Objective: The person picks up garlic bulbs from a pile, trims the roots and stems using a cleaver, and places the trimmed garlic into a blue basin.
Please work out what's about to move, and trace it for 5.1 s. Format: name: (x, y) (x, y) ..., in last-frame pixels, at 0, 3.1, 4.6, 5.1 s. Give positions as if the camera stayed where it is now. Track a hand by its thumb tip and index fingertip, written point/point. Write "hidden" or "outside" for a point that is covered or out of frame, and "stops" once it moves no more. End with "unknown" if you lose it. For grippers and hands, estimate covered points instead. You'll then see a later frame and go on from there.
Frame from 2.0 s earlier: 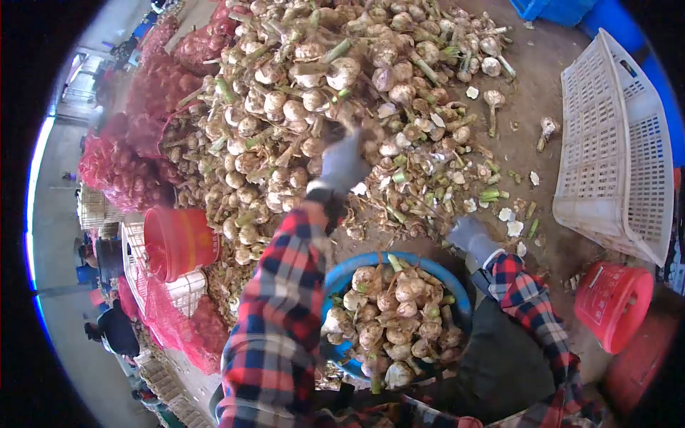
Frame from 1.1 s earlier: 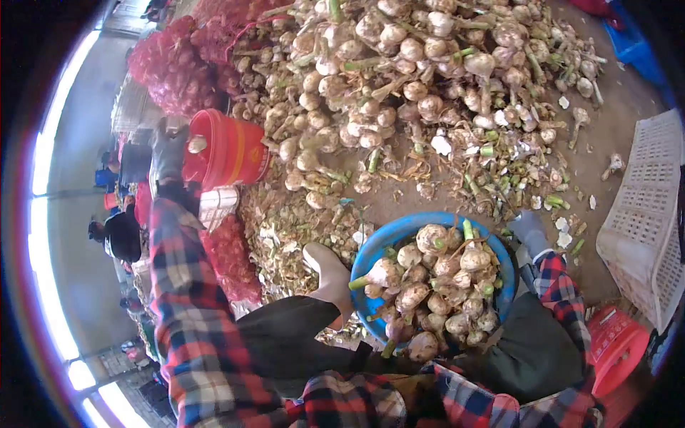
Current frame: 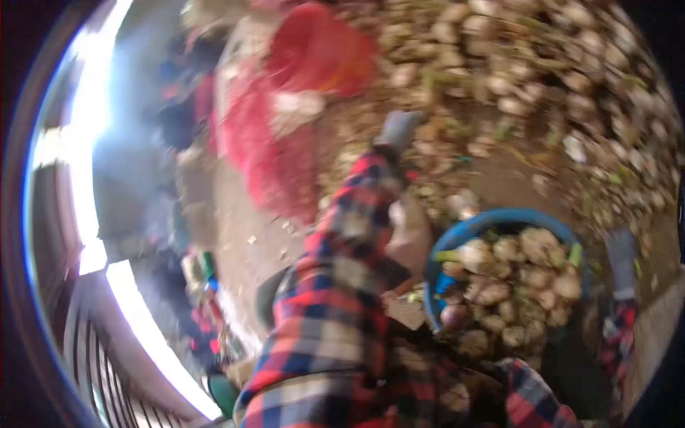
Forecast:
steel cleaver: hidden (584, 170) (579, 205) (610, 222)
garlic bulb: hidden (539, 167) (579, 176) (514, 333)
left hand: (423, 125)/(425, 120) (555, 152)/(564, 154) (598, 221)/(608, 206) (533, 112)/(528, 89)
right hand: (606, 231)/(609, 227) (602, 216)/(600, 206) (609, 230)/(612, 219) (614, 236)/(618, 228)

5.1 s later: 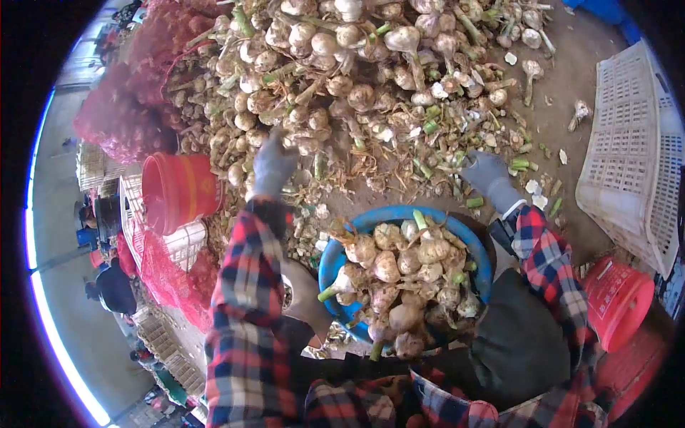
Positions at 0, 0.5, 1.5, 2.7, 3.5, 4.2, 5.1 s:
steel cleaver: (455, 160) (447, 163) (424, 143) (454, 167) (363, 166) (433, 96) (406, 144)
garlic bulb: (305, 144) (307, 163) (357, 162) (415, 295) stops
garlic bulb: hidden hidden hidden (334, 149) (353, 144) (410, 158) (380, 168)
left hand: (299, 150)/(289, 134) (318, 173)/(309, 157) (377, 171)/(374, 154) (324, 160)/(319, 141) (362, 168)/(367, 160) (415, 182)/(408, 150) (392, 185)/(392, 165)
right hand: (466, 168)/(469, 156) (457, 176)/(459, 168) (459, 170)/(461, 166) (463, 181)/(462, 170) (416, 181)/(413, 168) (425, 146)/(418, 151) (446, 166)/(442, 155)

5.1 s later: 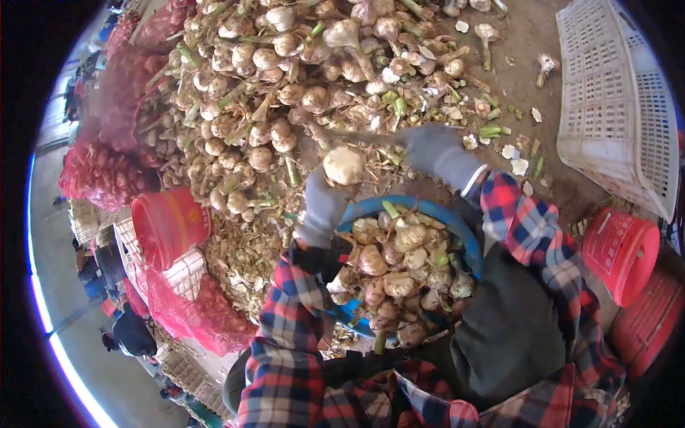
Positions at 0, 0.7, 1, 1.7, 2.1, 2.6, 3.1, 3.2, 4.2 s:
steel cleaver: (362, 137) (368, 119) (425, 145) (364, 137) (323, 168) (426, 134) (374, 83) (364, 122) (412, 151)
garlic bulb: (342, 166) (377, 161) (391, 253) stops
garlic bulb with green stem: hidden hidden (256, 159) (332, 146) (331, 148) (332, 188) (384, 159) (380, 179) (405, 284)
left hand: (353, 181)/(348, 161) (375, 165)/(379, 151) (314, 173)/(317, 165) (351, 170)/(347, 154) (346, 182)/(347, 167) (357, 194)/(351, 174) (387, 168)/(387, 148) (389, 177)/(388, 159) (324, 133)/(330, 133)
right hand: (407, 150)/(402, 139) (399, 146)/(392, 131) (444, 155)/(443, 149) (383, 163)/(390, 153) (377, 169)/(374, 158) (435, 143)/(438, 136) (391, 141)/(384, 129) (401, 151)/(397, 140) (426, 159)/(430, 150)

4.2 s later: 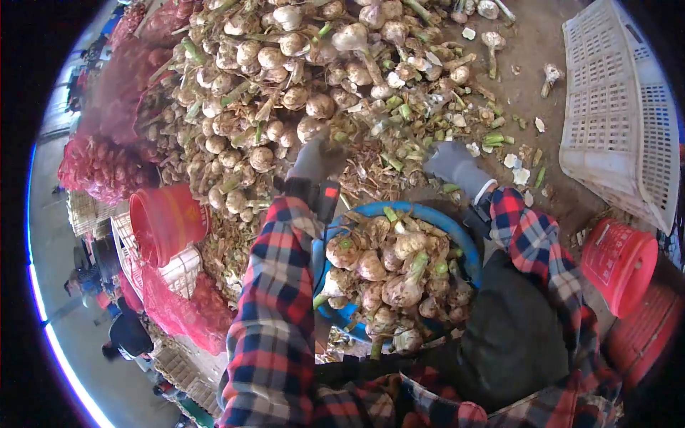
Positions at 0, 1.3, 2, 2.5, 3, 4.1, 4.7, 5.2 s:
steel cleaver: (415, 157) (410, 133) (348, 170) (352, 157) (430, 66) (354, 175) (440, 153) (405, 124)
large garlic bulb: (312, 131) (345, 171) (351, 179) (337, 178) (397, 139) (354, 151) (377, 260) (377, 260)
garlic bulb: (345, 98) (345, 98) (345, 98) (345, 98) (345, 98) (345, 98) (345, 98) (368, 123)
left hand: (327, 135)/(333, 136) (364, 178)/(366, 164) (364, 182)/(358, 168) (358, 194)/(352, 170) (356, 138)/(344, 115) (377, 167)/(378, 151) (368, 182)/(362, 175) (362, 165)/(356, 159)
right hand: (428, 165)/(433, 156) (428, 150)/(424, 144) (403, 172)/(399, 159) (410, 166)/(400, 156) (413, 122)/(400, 128) (409, 173)/(404, 163) (454, 161)/(455, 152) (430, 167)/(435, 160)

